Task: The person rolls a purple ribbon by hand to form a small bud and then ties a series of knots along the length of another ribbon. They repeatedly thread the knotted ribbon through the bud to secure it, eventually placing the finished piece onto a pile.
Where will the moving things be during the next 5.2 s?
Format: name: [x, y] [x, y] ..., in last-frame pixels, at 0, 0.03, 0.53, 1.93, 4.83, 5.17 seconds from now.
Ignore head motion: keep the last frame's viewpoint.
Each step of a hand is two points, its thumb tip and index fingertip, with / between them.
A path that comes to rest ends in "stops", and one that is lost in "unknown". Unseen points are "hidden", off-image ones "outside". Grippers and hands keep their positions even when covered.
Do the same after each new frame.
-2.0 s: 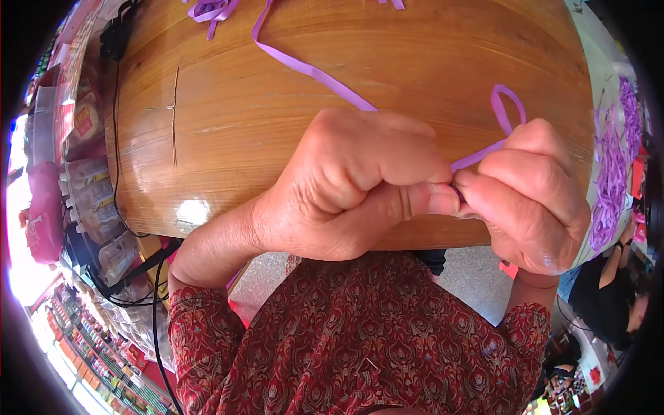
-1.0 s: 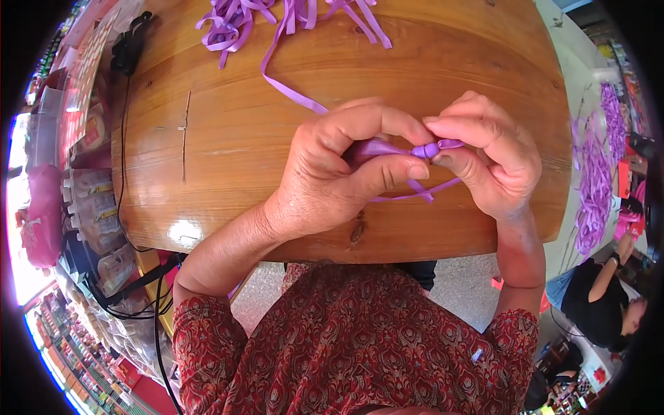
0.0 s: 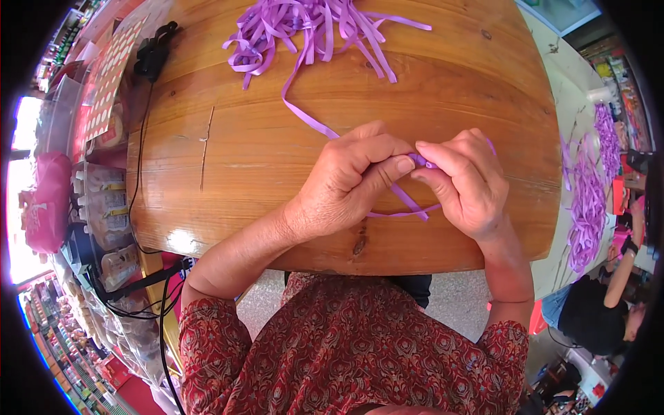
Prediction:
purple ribbon with bead: [418, 160] [418, 160] [424, 171] [421, 174] [421, 161] [429, 147]
left hand: [407, 167]/[409, 159] [406, 167]/[409, 159] [411, 184]/[408, 164] [416, 194]/[410, 182] [404, 159]/[403, 155] [401, 158]/[402, 159]
right hand: [417, 175]/[425, 142] [416, 174]/[424, 143] [422, 172]/[427, 144] [437, 166]/[420, 201] [436, 169]/[445, 116] [440, 150]/[444, 129]

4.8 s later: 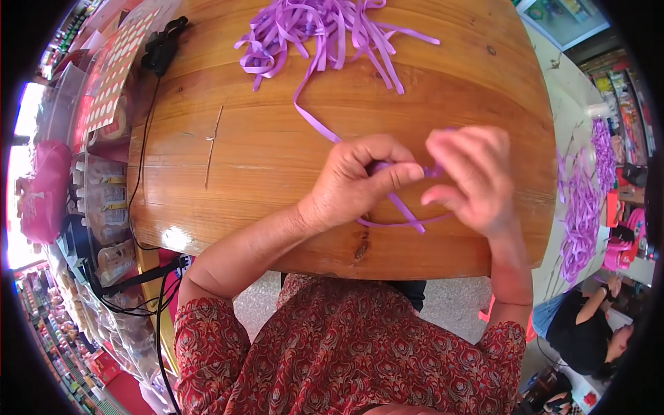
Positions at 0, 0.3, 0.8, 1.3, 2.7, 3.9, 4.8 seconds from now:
purple ribbon with bead: [428, 171] [436, 158] [593, 164] [595, 189] hidden hidden hidden
purple ribbon with bead: [302, 112] [302, 112] [302, 112] [302, 112] [308, 115] [317, 137] [326, 88]
left hand: [412, 168]/[411, 164] [409, 167]/[410, 168] [385, 148]/[392, 121] [393, 148]/[393, 145] [422, 265]/[406, 240] [409, 155]/[407, 145] [416, 162]/[423, 144]
right hand: [442, 180]/[455, 129] [447, 161]/[452, 142] [614, 191]/[615, 180] [620, 186]/[627, 177] [329, 113]/[340, 99] [468, 151]/[463, 146] [451, 160]/[438, 134]

